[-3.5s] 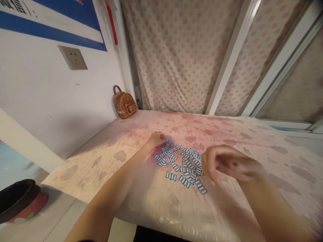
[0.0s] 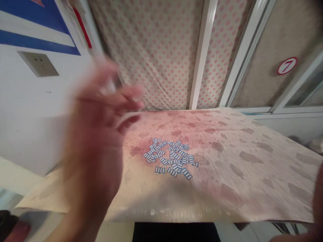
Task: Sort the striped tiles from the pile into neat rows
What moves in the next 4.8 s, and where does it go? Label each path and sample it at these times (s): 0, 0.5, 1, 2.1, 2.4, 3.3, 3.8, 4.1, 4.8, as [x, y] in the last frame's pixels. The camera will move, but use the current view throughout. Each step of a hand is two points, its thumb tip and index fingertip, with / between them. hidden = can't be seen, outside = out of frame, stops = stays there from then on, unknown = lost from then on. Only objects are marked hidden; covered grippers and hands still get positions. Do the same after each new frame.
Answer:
blue-and-white striped tile: hidden [168, 142] [167, 141] [172, 138] stops

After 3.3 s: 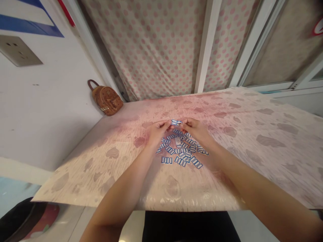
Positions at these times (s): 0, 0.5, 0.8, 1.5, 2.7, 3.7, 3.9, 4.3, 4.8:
blue-and-white striped tile: [176, 122] [176, 123] [177, 124] [177, 123] [176, 123] [163, 116] [162, 116] [164, 118] [158, 114]
left hand: [173, 120]/[174, 123] [174, 121]/[175, 124] [175, 122]/[176, 124] [176, 122]/[176, 124] [173, 122]/[173, 124] [159, 116]/[160, 118] [158, 116]/[160, 117] [161, 118]/[161, 119] [154, 114]/[155, 115]
right hand: [180, 125]/[182, 127] [183, 125]/[185, 126] [182, 125]/[184, 127] [182, 125]/[183, 123] [182, 124]/[180, 127] [170, 140]/[168, 138] [171, 142]/[170, 142] [168, 163]/[169, 159] [176, 137]/[173, 137]

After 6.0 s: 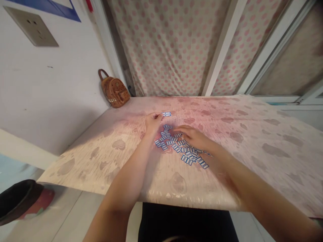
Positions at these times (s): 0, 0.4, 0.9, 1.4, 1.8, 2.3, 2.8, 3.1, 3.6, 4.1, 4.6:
blue-and-white striped tile: [167, 114] [165, 113] [167, 114] [167, 114] [166, 113] [175, 116] [184, 119] [177, 118] stops
blue-and-white striped tile: hidden hidden hidden hidden hidden [184, 119] [197, 119] [193, 126] [194, 133] hidden hidden
left hand: [162, 115]/[164, 116] [161, 114]/[163, 115] [163, 114]/[165, 115] [163, 114]/[164, 115] [162, 113]/[164, 114] [172, 116]/[173, 117] [181, 119]/[180, 120] [173, 117]/[173, 118] stops
right hand: [184, 135]/[173, 132] [178, 139]/[172, 145] [169, 137]/[167, 134] [173, 137]/[170, 134] [164, 136]/[161, 132] [186, 119]/[184, 121] [199, 119]/[201, 122] [197, 127]/[197, 128] [196, 136]/[190, 133] [201, 136]/[200, 134] [191, 137]/[194, 136]

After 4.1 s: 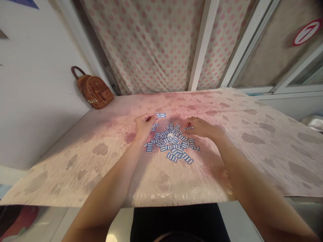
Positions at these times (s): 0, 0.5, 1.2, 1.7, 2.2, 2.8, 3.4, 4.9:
blue-and-white striped tile: [161, 116] [162, 116] [161, 116] [161, 116] [161, 116] [161, 115] [161, 116] [180, 114]
left hand: [158, 115]/[158, 116] [158, 116]/[158, 117] [157, 116]/[158, 117] [157, 116]/[158, 117] [157, 115]/[158, 116] [156, 115]/[158, 116] [157, 115]/[157, 117] [167, 137]/[168, 138]
right hand: [187, 131]/[186, 129] [178, 133]/[180, 131] [175, 133]/[172, 130] [174, 131]/[175, 132] [190, 121]/[189, 122] [174, 140]/[171, 138] [185, 119]/[185, 116] [180, 114]/[184, 118]

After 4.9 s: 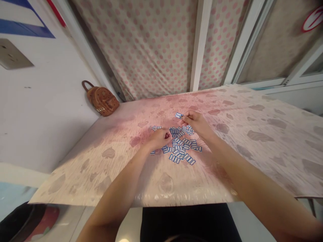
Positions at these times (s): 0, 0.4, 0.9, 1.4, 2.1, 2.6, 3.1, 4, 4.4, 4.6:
blue-and-white striped tile: [179, 116] [180, 115] [180, 114] [179, 114] [181, 112] [183, 110] [182, 111] [181, 112] [175, 117] [173, 121]
blue-and-white striped tile: hidden hidden hidden hidden hidden hidden hidden [170, 131] [165, 123] [168, 125]
left hand: [169, 139]/[170, 140] [154, 125]/[154, 126] [167, 139]/[168, 138] [166, 139]/[168, 141] [138, 134]/[137, 136] unknown
right hand: [179, 116]/[184, 120] [180, 115]/[184, 119] [179, 115]/[184, 119] [180, 115]/[184, 118] [181, 113]/[185, 117] [183, 111]/[187, 115] [182, 111]/[187, 116] [181, 114]/[184, 118] [178, 120]/[179, 123] [175, 122]/[177, 124]

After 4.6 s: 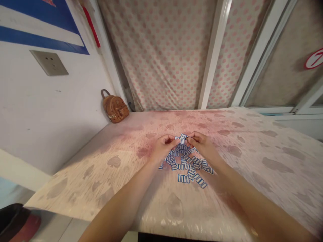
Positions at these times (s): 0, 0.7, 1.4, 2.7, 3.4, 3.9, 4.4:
blue-and-white striped tile: [184, 137] [182, 141] [183, 140] [169, 133] [171, 134] [171, 136] [172, 136]
left hand: [180, 140]/[175, 142] [181, 140]/[181, 141] [180, 139]/[180, 141] [166, 132]/[166, 134] [168, 134]/[168, 136] stops
right hand: [187, 138]/[188, 141] [184, 142]/[186, 145] [186, 138]/[187, 143] [192, 154]/[190, 153] [191, 153]/[188, 153] [192, 149]/[183, 152] [191, 153]/[187, 153]

